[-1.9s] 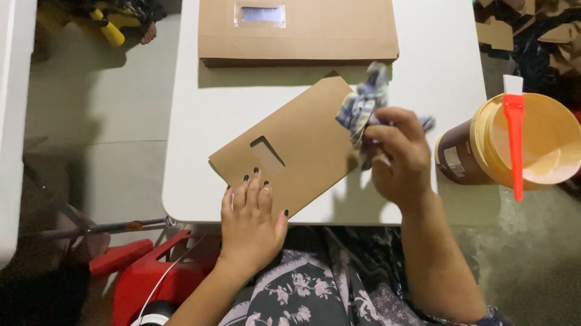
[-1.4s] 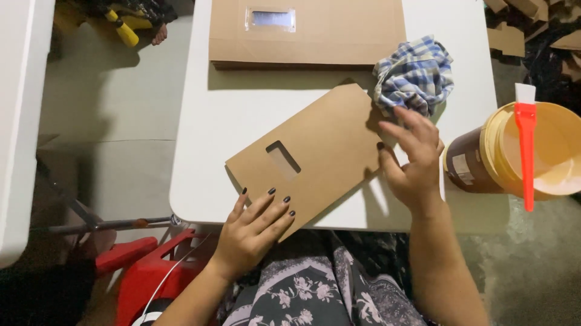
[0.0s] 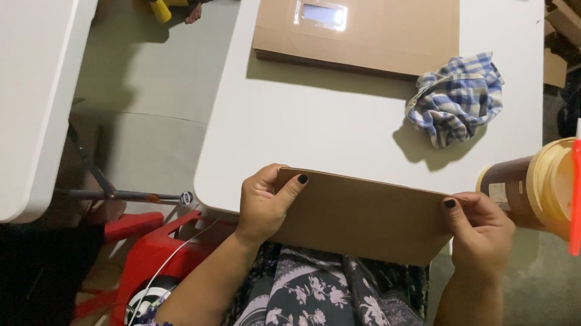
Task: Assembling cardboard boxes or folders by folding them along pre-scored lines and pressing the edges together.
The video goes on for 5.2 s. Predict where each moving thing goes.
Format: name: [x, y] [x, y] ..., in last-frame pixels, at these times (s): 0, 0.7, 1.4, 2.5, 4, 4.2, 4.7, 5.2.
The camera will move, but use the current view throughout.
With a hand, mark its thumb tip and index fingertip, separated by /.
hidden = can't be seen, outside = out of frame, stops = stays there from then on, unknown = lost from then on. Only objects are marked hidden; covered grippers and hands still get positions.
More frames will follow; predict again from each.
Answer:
folded brown cardboard box with window: [363, 217] [355, 218] [358, 223] [335, 231] [302, 223] [307, 222] [328, 219] [373, 236]
blue and white checkered cloth: [456, 98] [456, 98] [456, 98] [350, 147] [391, 178] [412, 137] [421, 143] [421, 143]
left hand: [302, 178]/[305, 177] [318, 177]/[316, 178] [305, 178]/[321, 188] [306, 185]/[302, 195] [245, 181]/[244, 183] [244, 179]/[245, 179] [275, 189]/[263, 159] [367, 213]/[343, 233]
right hand: [450, 199]/[451, 201] [426, 194]/[424, 198] [405, 196]/[404, 200] [377, 163]/[371, 154] [445, 171]/[432, 158] [436, 161]/[449, 124] [401, 215]/[390, 212] [387, 230]/[387, 223]

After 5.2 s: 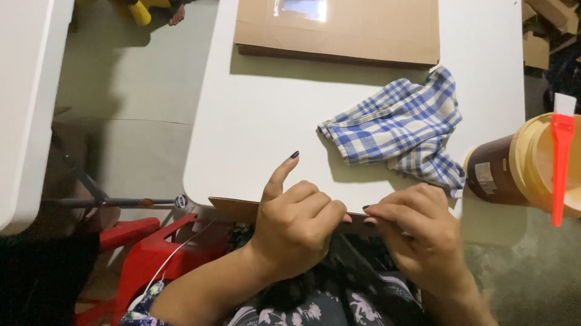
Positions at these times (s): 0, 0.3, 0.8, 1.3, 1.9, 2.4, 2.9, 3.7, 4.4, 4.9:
folded brown cardboard box with window: [356, 224] [357, 231] [341, 220] [296, 209] [338, 164] [337, 170] [349, 160] [340, 165] [340, 165] [413, 170]
blue and white checkered cloth: [402, 129] [402, 129] [402, 129] [391, 127] [462, 55] stops
left hand: [347, 201]/[326, 223] [348, 208]/[327, 227] [340, 190]/[329, 192] [287, 178]/[284, 182] [299, 128]/[305, 127] [323, 182]/[314, 147] [326, 183]/[314, 143] [369, 251]/[371, 193] [359, 221]/[366, 193] [403, 279]/[405, 196]
right hand: [371, 217]/[370, 211] [371, 218]/[372, 221] [371, 190]/[360, 196] [424, 134]/[407, 126] [360, 140]/[356, 111] [334, 150]/[351, 111] [331, 221]/[334, 183] [376, 131]/[381, 107] [373, 254]/[366, 237] [452, 262]/[456, 249]

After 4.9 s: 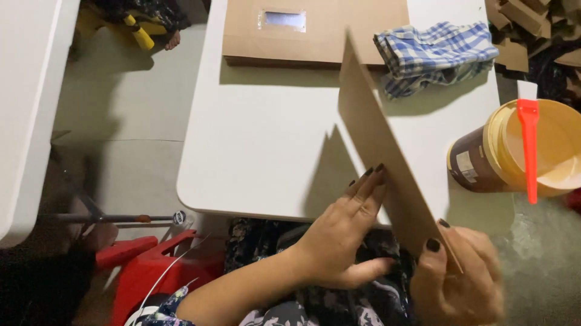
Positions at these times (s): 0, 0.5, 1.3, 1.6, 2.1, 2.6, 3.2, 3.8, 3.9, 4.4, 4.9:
folded brown cardboard box with window: [390, 158] [335, 156] [331, 158] [332, 161] [333, 160] [332, 159] stops
left hand: [390, 264]/[384, 182] [310, 195]/[311, 166] [318, 126]/[313, 98] [319, 129]/[308, 101] [303, 203]/[297, 169] [287, 219]/[295, 209] [296, 190]/[298, 169] [298, 114]/[302, 93] [298, 112]/[303, 92] [298, 110]/[302, 88] [298, 110]/[301, 88]
right hand: [435, 243]/[437, 231] [296, 238]/[307, 210] [294, 252]/[290, 229] [333, 144]/[329, 120] [330, 142]/[332, 114] stops

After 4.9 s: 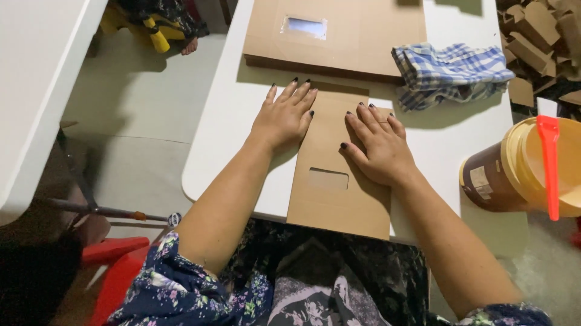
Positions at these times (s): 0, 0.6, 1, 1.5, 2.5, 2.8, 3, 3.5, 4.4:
folded brown cardboard box with window: [341, 161] [343, 164] [347, 164] [346, 164] [347, 163] [347, 163] [346, 163] [351, 163] [353, 164]
left hand: [311, 113]/[316, 92] [317, 117]/[315, 93] [320, 119]/[316, 93] [320, 122]/[315, 94] [339, 132]/[343, 95] [340, 137]/[343, 95] [340, 139]/[343, 95] [343, 136]/[344, 95] [345, 137]/[347, 95]
right hand: [344, 146]/[348, 117] [344, 148]/[346, 119] [368, 138]/[373, 109] [364, 144]/[367, 120] [368, 139]/[368, 118] [368, 140]/[368, 118] [369, 141]/[369, 118] [363, 142]/[370, 113] [372, 143]/[381, 113]

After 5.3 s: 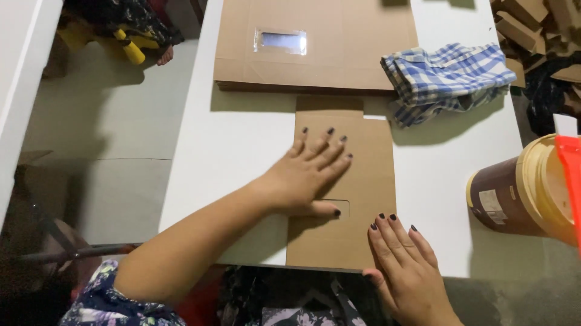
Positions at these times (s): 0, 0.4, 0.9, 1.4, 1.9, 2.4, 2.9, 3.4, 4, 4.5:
folded brown cardboard box with window: [343, 186] [343, 182] [343, 186] [344, 185] [338, 192] [332, 195] [329, 203] [303, 206] [338, 239] [364, 269]
left hand: [342, 215]/[353, 156] [375, 223]/[396, 188] [371, 180]/[378, 145] [371, 180]/[379, 145] [358, 153]/[351, 120] [317, 162]/[307, 140] [344, 175]/[338, 121] [366, 178]/[369, 187] [341, 157]/[315, 168] [413, 248]/[368, 245]
right hand: [369, 271]/[372, 229] [379, 276]/[379, 247] [394, 276]/[382, 265] [384, 189]/[377, 169] [376, 252]/[373, 220] [372, 274]/[375, 226] [388, 220]/[380, 225] [400, 226]/[392, 232] [431, 244]/[420, 249] [452, 273]/[444, 261]

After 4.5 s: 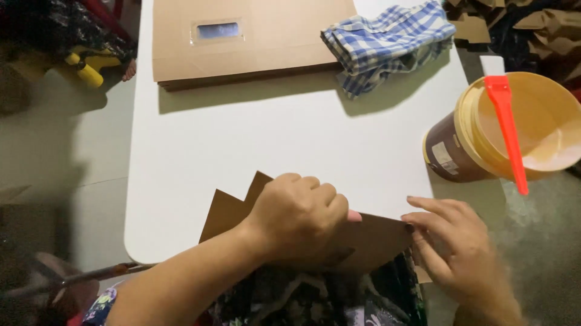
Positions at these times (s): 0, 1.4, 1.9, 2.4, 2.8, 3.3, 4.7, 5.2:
folded brown cardboard box with window: [327, 243] [428, 252] hidden hidden hidden hidden hidden hidden
blue and white checkered cloth: [389, 43] [389, 43] [389, 43] [389, 43] [389, 43] [393, 44] [323, 78] [323, 78]
flat brown cardboard sheet with window: [254, 33] [254, 33] [254, 33] [254, 33] [262, 36] [258, 23] [287, 199] [281, 201]
left hand: [363, 213]/[323, 218] [360, 218]/[361, 211] [348, 215]/[351, 207] [270, 107]/[256, 62] [259, 79]/[246, 72] [223, 69]/[237, 67] [151, 281]/[168, 286] [158, 312]/[191, 255]
right hand: [413, 231]/[405, 222] [454, 257]/[455, 249] [439, 270]/[439, 272] [451, 303]/[423, 281] [400, 273]/[379, 256] [357, 77]/[370, 67] [301, 296]/[290, 251] [245, 309]/[235, 260]

